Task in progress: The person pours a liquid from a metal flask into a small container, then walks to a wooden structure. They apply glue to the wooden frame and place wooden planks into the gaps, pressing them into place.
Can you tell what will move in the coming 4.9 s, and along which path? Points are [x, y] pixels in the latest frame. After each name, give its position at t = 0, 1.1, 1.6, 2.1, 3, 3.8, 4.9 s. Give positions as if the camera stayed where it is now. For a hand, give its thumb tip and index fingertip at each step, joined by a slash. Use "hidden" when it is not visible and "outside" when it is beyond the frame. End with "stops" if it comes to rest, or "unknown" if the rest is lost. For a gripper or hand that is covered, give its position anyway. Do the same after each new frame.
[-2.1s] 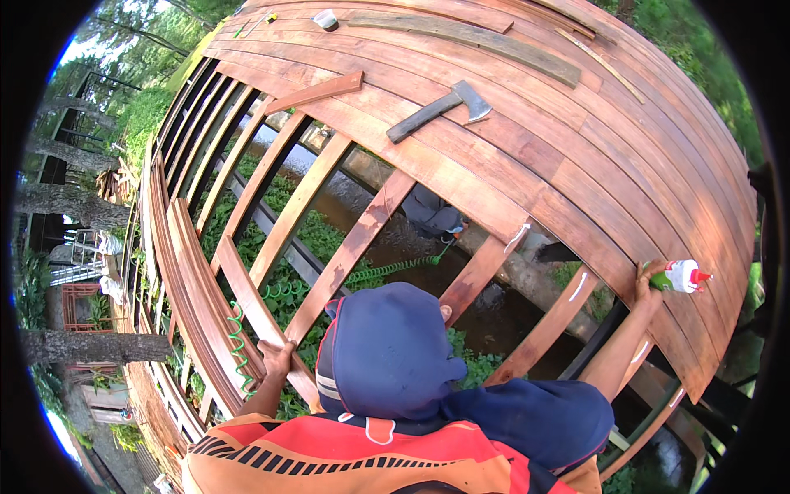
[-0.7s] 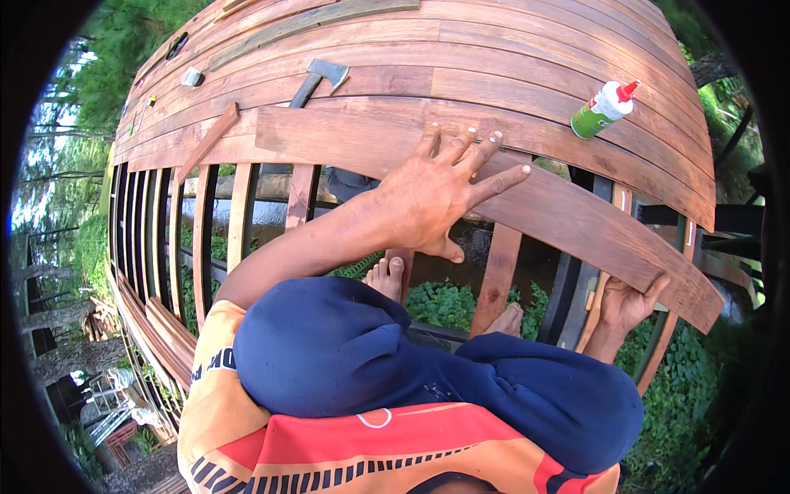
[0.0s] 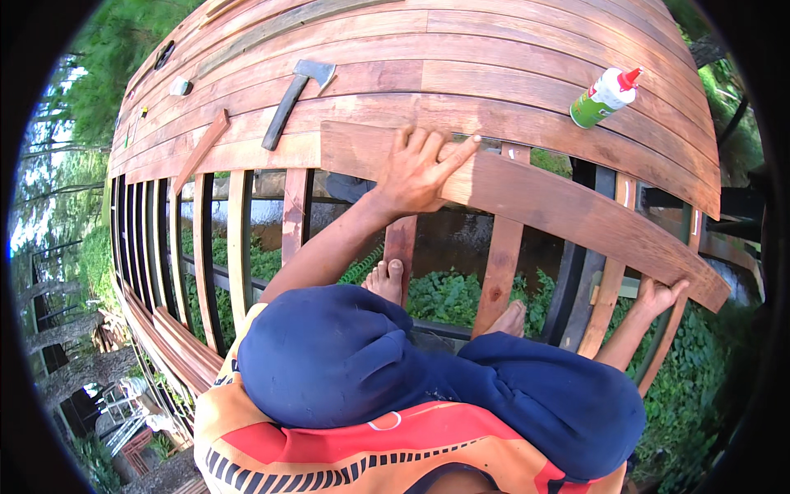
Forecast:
reddish-brown wooden plank: [549, 204] [586, 236] [620, 236] [718, 238] [611, 225] [590, 193] [574, 190]
left hand: [451, 188]/[476, 138] [424, 226]/[440, 179] unknown
right hand: [682, 280]/[677, 260] [641, 260]/[634, 246] [655, 295]/[718, 249] [749, 234]/[751, 184] [642, 237]/[625, 218] [640, 212]/[628, 204] [655, 220]/[645, 217]

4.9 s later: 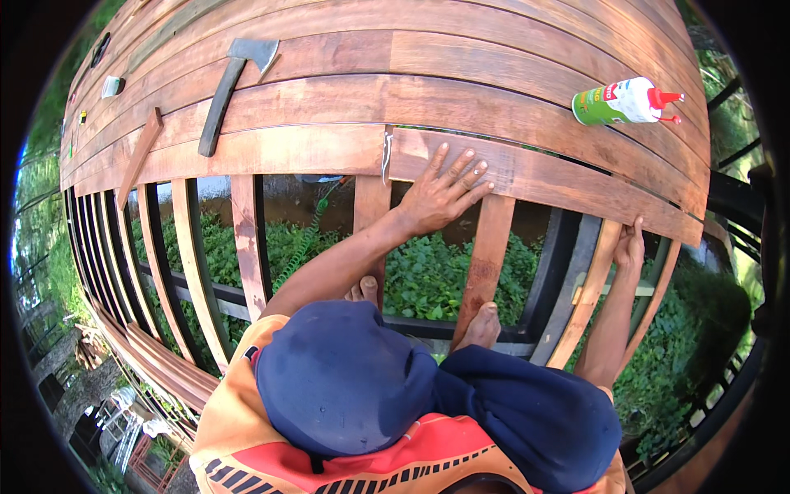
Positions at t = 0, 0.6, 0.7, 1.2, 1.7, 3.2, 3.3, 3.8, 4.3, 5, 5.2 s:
left hand: [460, 197]/[491, 183] [447, 198]/[466, 177] [446, 212]/[447, 193] [418, 148]/[431, 141] [391, 149]/[424, 139] [433, 159]/[447, 154] [432, 160]/[445, 155] [435, 162]/[448, 158] [414, 264]/[414, 247] [357, 165]/[391, 130] [363, 160]/[389, 129]
right hand: [641, 216]/[630, 209] [636, 213]/[623, 209] [636, 213]/[623, 208] [638, 211]/[625, 203] [639, 213]/[626, 205] [627, 209]/[615, 201] [624, 208]/[615, 200] [625, 208]/[615, 203] [632, 210]/[616, 203] stops

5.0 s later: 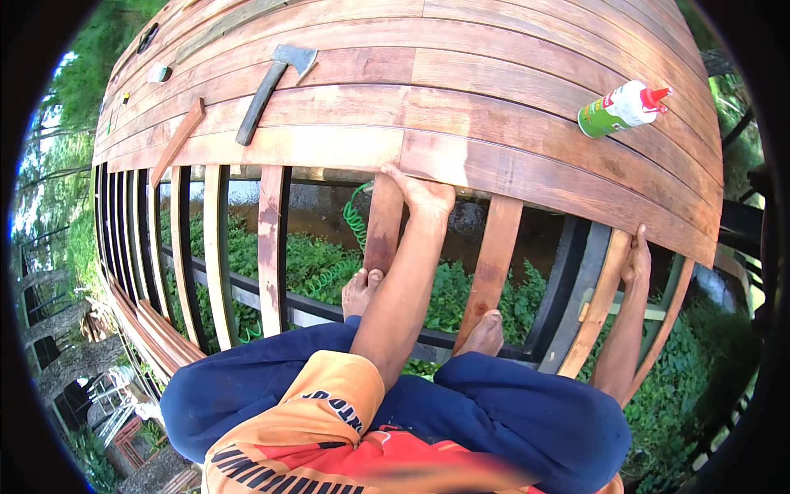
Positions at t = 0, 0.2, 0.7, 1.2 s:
left hand: [378, 167]/[413, 140] [385, 165]/[411, 141] [388, 162]/[412, 141] [398, 157]/[413, 144]

